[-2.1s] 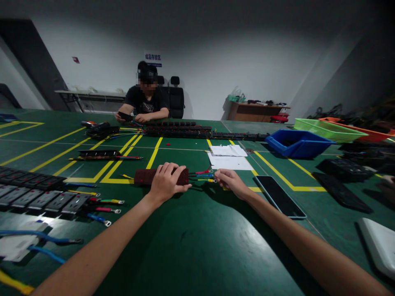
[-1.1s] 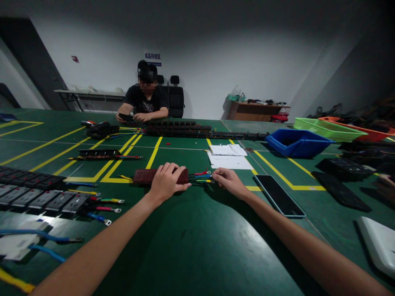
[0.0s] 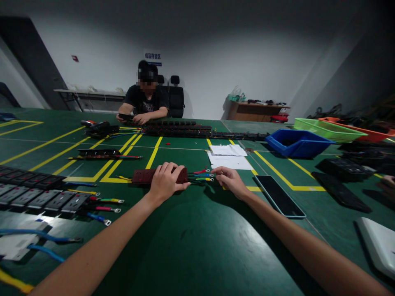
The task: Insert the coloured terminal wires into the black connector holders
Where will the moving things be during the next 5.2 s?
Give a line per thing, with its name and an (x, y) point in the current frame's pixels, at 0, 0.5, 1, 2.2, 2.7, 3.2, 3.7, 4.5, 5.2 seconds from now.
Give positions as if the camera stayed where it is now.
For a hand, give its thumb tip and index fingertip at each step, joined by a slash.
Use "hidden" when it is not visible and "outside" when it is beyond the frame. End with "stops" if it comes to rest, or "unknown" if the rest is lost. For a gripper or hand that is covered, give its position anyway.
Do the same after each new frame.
right hand: (217, 177)/(211, 174) (216, 177)/(211, 172) (216, 177)/(208, 170) (214, 181)/(206, 166) (214, 181)/(206, 167) (214, 180)/(208, 169) (215, 179)/(208, 169) (216, 180)/(208, 173) (227, 164)/(220, 167)

